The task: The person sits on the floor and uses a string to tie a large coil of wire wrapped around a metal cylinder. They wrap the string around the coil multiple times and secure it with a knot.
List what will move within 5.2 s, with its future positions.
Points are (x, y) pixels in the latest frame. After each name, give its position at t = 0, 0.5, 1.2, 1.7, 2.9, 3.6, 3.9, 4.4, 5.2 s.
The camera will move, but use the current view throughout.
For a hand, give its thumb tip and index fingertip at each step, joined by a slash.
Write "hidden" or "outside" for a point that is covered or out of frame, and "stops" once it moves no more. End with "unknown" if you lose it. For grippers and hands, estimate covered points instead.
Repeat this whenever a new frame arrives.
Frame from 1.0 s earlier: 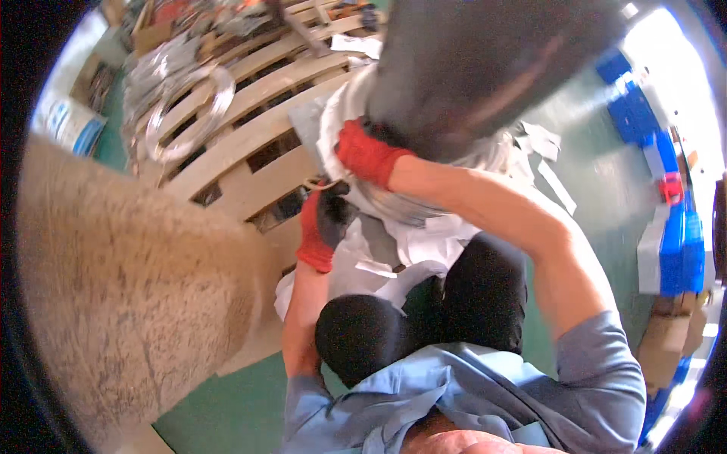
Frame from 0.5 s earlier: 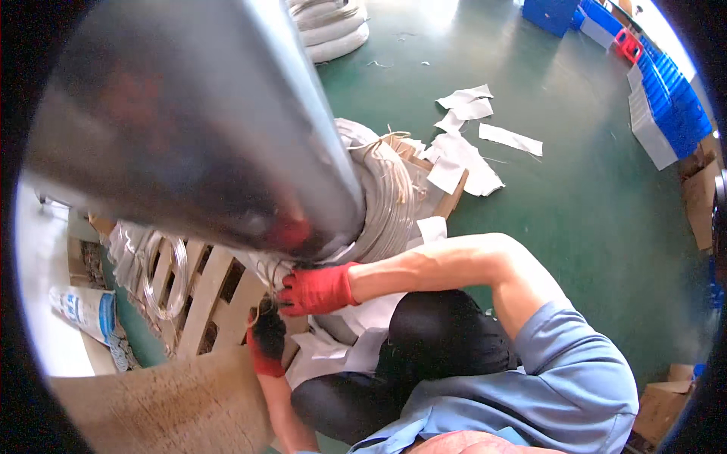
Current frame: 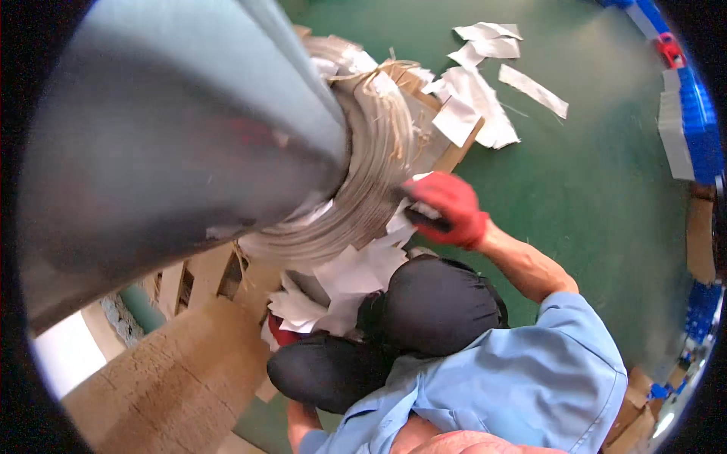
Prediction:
large coil of silver wire: (358, 182) (358, 182) (358, 182) (358, 182) (358, 182) (314, 133) (307, 133) (306, 115) (286, 107)
bunch of white wrapping strips: (346, 278) (352, 290) (393, 290) (513, 193) (495, 203) stops
left hand: (293, 315)/(280, 305) (310, 309)/(301, 299) (377, 290)/(377, 270) (493, 194)/(472, 166) (276, 413)/(280, 402) unknown
right hand: (415, 219)/(409, 190) (410, 245)/(420, 190) (427, 254)/(406, 246) (548, 193)/(548, 181) (563, 251)/(571, 256) (368, 152)/(399, 162) (380, 166)/(401, 168) (404, 163)/(420, 160) (421, 161)/(443, 155)

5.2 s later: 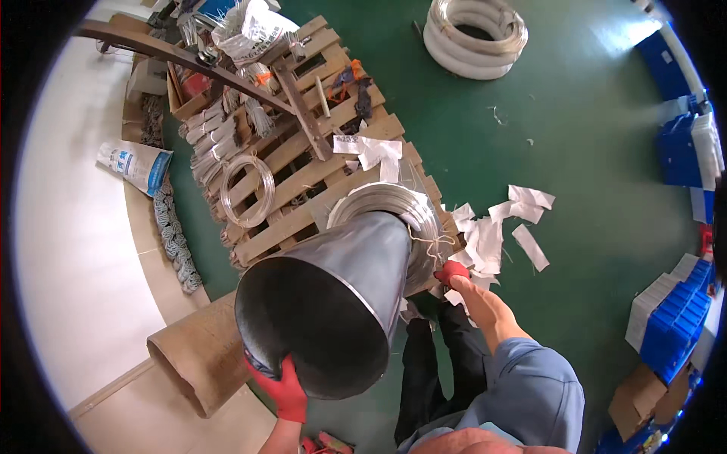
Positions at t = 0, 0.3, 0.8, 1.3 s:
large metal cylinder: (335, 297) (333, 295) (352, 270) (360, 269)
left hand: (286, 359)/(247, 348) (292, 347)/(256, 334) (302, 332)/(264, 321) (304, 332)/(265, 320)
right hand: (434, 275)/(446, 273) (463, 268)/(469, 273) (468, 310)/(473, 313) (476, 295)/(484, 289)

